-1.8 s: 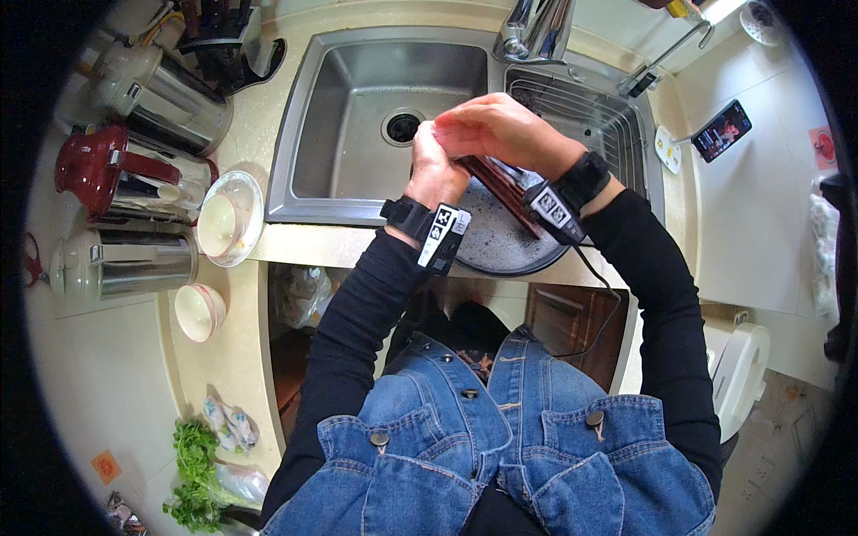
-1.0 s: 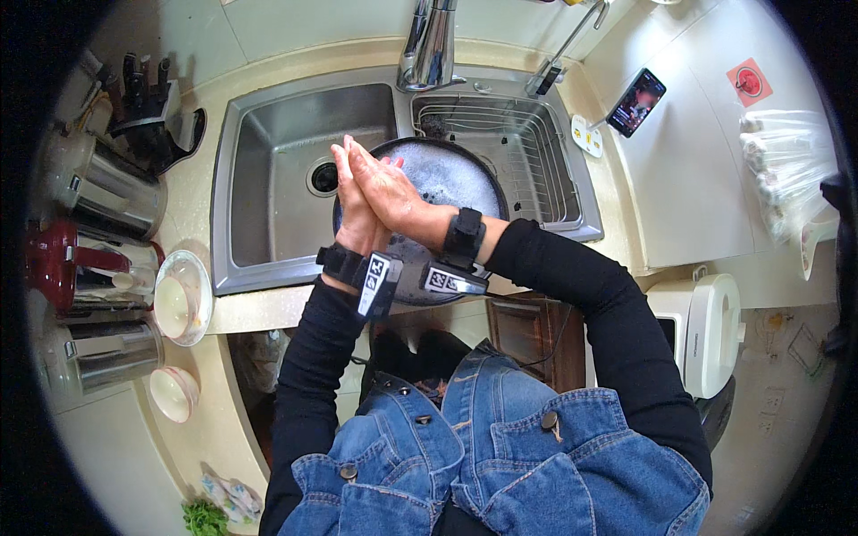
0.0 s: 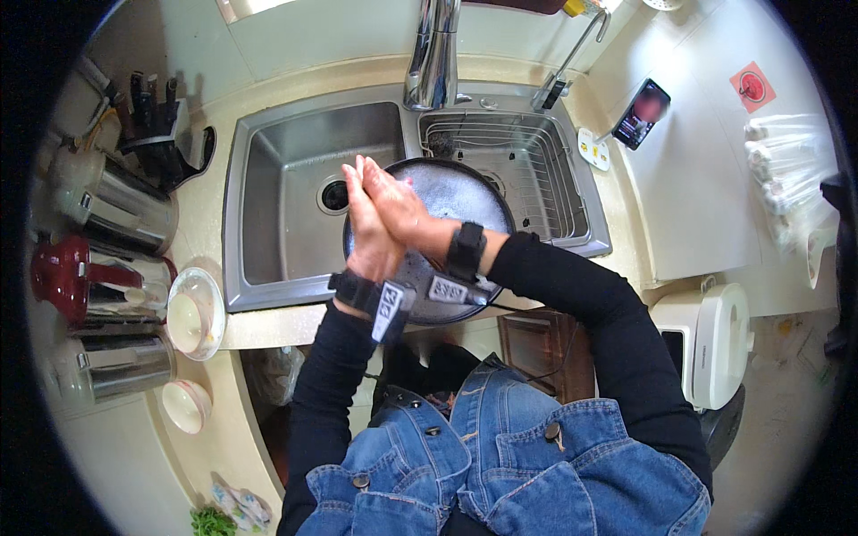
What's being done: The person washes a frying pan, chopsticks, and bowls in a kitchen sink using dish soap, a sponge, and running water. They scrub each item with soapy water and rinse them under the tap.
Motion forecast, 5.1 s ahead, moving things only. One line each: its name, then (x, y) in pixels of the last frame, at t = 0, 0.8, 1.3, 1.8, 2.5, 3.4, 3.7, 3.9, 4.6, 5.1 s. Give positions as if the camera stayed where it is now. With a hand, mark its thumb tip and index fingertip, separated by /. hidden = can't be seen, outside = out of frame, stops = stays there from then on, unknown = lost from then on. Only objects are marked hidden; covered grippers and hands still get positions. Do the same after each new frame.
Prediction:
bundle of reddish-brown chopsticks: (425, 250) (416, 246) (398, 229) (401, 238) hidden hidden hidden hidden hidden (407, 222)
left hand: (336, 167)/(356, 149) (343, 173)/(382, 158) (338, 184)/(379, 176) (333, 192)/(379, 192) (349, 171)/(381, 156) (344, 168)/(375, 157) (342, 170)/(376, 157) (341, 170)/(370, 149) (340, 167)/(343, 147) (357, 171)/(390, 163)
right hand: (367, 168)/(366, 168) (358, 182)/(354, 167) (376, 172)/(378, 168) (418, 179)/(404, 184) (364, 173)/(365, 160) (364, 162)/(373, 145) (368, 175)/(367, 160) (359, 187)/(358, 159) (355, 186)/(354, 156) (373, 178)/(372, 161)

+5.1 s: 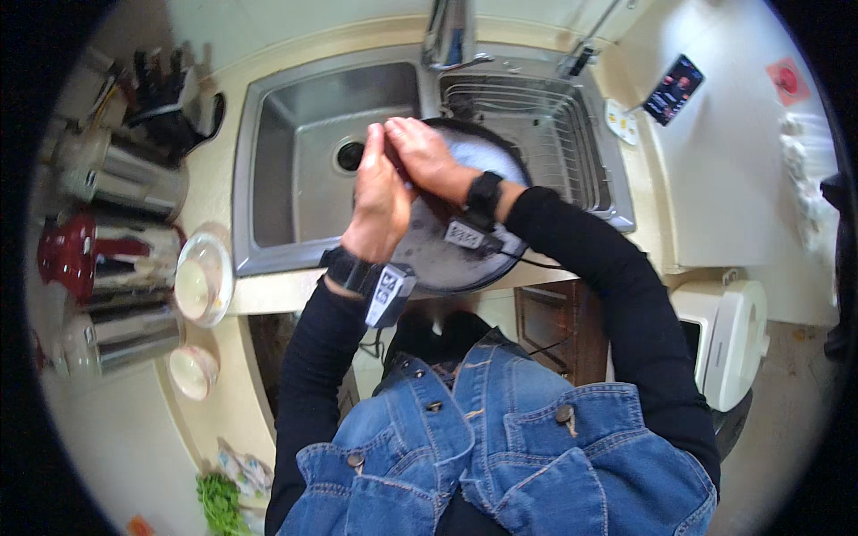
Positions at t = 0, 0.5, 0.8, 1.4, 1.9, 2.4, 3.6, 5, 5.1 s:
bundle of reddish-brown chopsticks: (421, 185) (406, 179) (415, 179) (424, 176) (449, 198) (495, 227) (484, 231) (503, 241) (498, 245)
left hand: (367, 130)/(403, 122) (396, 166)/(414, 171) (398, 166)/(416, 171) (389, 180)/(394, 186) (396, 162)/(420, 167) (416, 181)/(424, 183) (402, 161)/(434, 159) (377, 155)/(414, 146) (374, 153)/(415, 142)
right hand: (387, 138)/(385, 121) (420, 201)/(440, 197) (424, 213)/(431, 200) (442, 191)/(444, 187) (469, 210)/(473, 210) (461, 219)/(464, 207) (404, 179)/(396, 168) (387, 177)/(392, 160) (383, 176)/(387, 164)

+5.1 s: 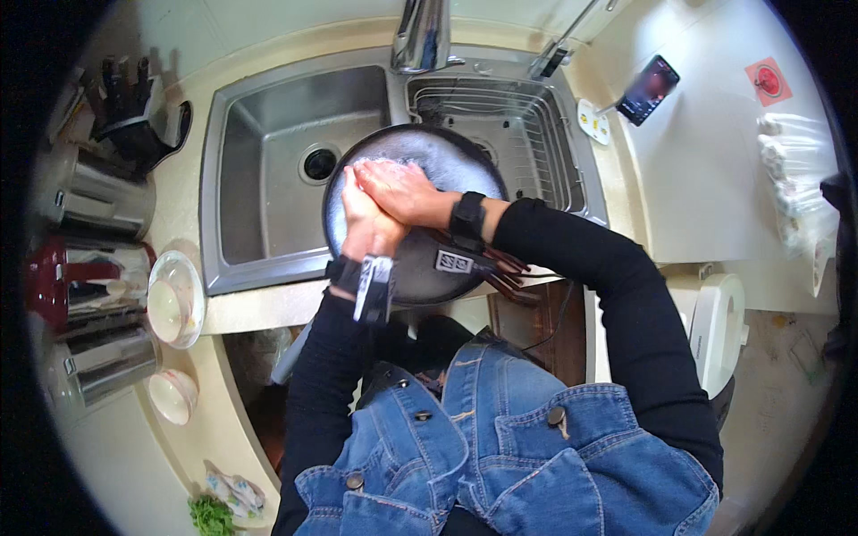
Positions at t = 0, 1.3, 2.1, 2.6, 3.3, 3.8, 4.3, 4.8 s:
bundle of reddish-brown chopsticks: (472, 252) (439, 216) (538, 153) (526, 153) (525, 167) stops
left hand: (343, 161)/(385, 149) (346, 162)/(363, 181) (369, 207)/(385, 213) (378, 219)/(390, 228) (406, 213)/(413, 222) (411, 218)/(418, 228) (411, 214)/(418, 224) (417, 220)/(418, 228)
right hand: (352, 186)/(356, 173) (421, 211)/(431, 204) (508, 134)/(512, 141) (517, 138)/(523, 138) (519, 148)/(524, 146) (518, 137)/(520, 140) (506, 140)/(530, 142) (523, 153)/(535, 137)

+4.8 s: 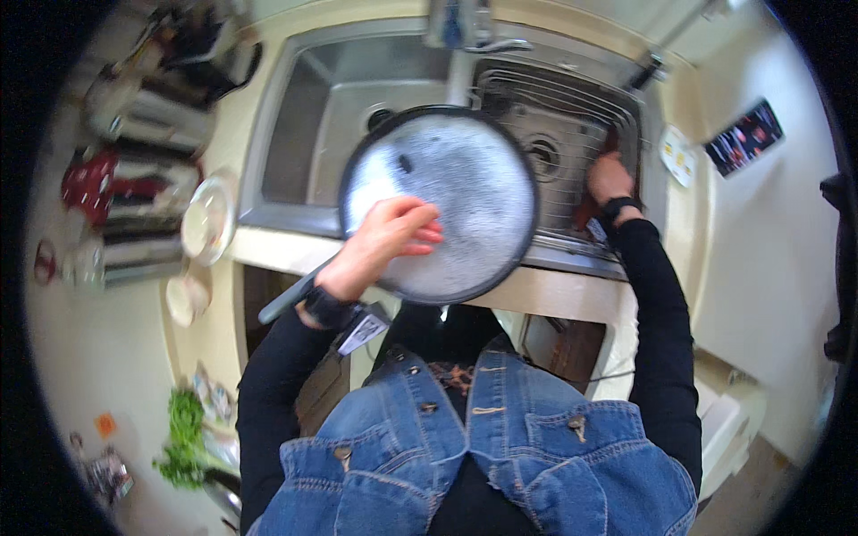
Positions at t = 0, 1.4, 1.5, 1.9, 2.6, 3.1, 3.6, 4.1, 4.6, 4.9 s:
small cream bowl with red fruit pattern: (200, 226) (200, 226) (201, 228) (211, 224) (265, 173) (387, 183) (445, 213) (447, 216) (439, 205) (433, 184)
yellow and green sponge: hidden hidden hidden hidden (581, 133) (545, 157) (450, 189) (422, 187) (439, 168) (446, 164)
left hand: (433, 210)/(438, 218) (181, 229)/(185, 227) (184, 235)/(186, 237) (208, 242)/(211, 238) (237, 186)/(257, 169) (393, 186)/(378, 162) (417, 215)/(436, 204) (429, 203)/(448, 191) (412, 184)/(441, 163) (404, 167)/(428, 142)
right hand: (599, 167)/(617, 153) (561, 194)/(557, 176) (563, 186)/(561, 170) (565, 170)/(565, 160) (604, 134)/(611, 133) (576, 151)/(587, 144) (469, 185)/(459, 156) (427, 202)/(430, 174) (448, 174)/(457, 171) (444, 165)/(446, 166)

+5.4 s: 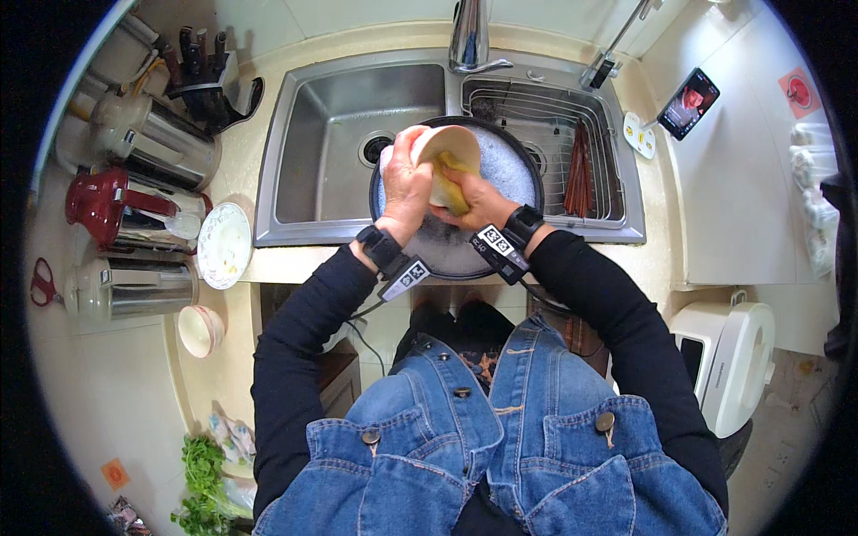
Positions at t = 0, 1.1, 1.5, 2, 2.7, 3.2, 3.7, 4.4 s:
small cream bowl with red fruit pattern: (442, 163) (444, 182) (449, 173) (433, 177) (418, 177) (435, 193) stops
yellow and green sponge: (452, 185) (457, 172) (446, 204) (463, 205) (449, 200) (436, 196) (419, 210) (436, 190)
left hand: (423, 164)/(425, 132) (427, 151)/(433, 144) (423, 161)/(436, 142) (406, 168)/(417, 146) (412, 163)/(400, 163) (428, 156)/(433, 168) stops
right hand: (442, 169)/(433, 171) (447, 169)/(445, 170) (432, 189)/(420, 187) (453, 207)/(449, 199) (469, 207)/(479, 188) (428, 183)/(411, 177) (451, 237)/(423, 223) (455, 232)/(445, 215)

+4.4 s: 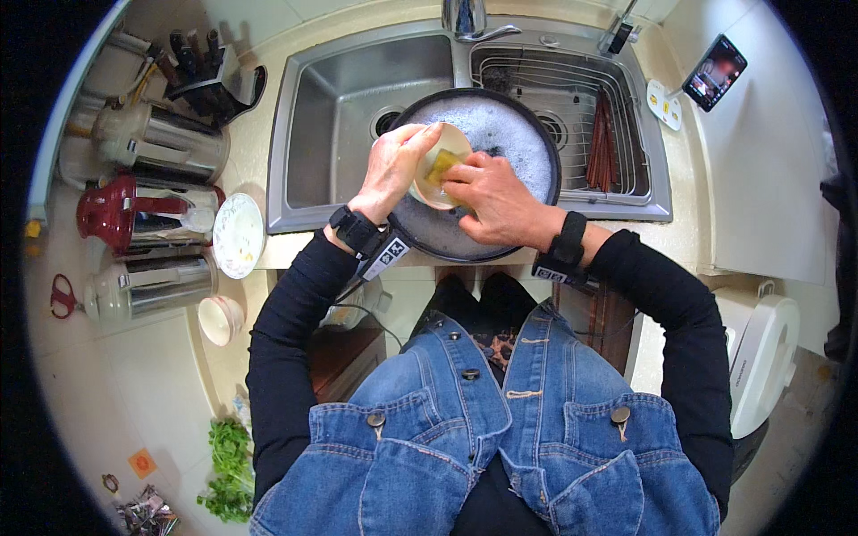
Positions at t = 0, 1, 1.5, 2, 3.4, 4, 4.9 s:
small cream bowl with red fruit pattern: (438, 166) (449, 178) (420, 159) (420, 159) (466, 154) (463, 149) (447, 170)
yellow and green sponge: (444, 167) (470, 164) (481, 163) (483, 171) (442, 130) (462, 146) (491, 170)
left hand: (434, 128)/(439, 139) (450, 151)/(445, 144) (387, 171)/(402, 131) (407, 180)/(406, 147) (441, 158)/(464, 159) (437, 142)/(445, 138) (421, 151)/(439, 133)
right hand: (466, 211)/(455, 194) (452, 154)/(462, 137) (497, 172)/(486, 164) (493, 177)/(492, 161) (472, 114)/(450, 132) (479, 128)/(448, 129) (483, 134)/(461, 135)

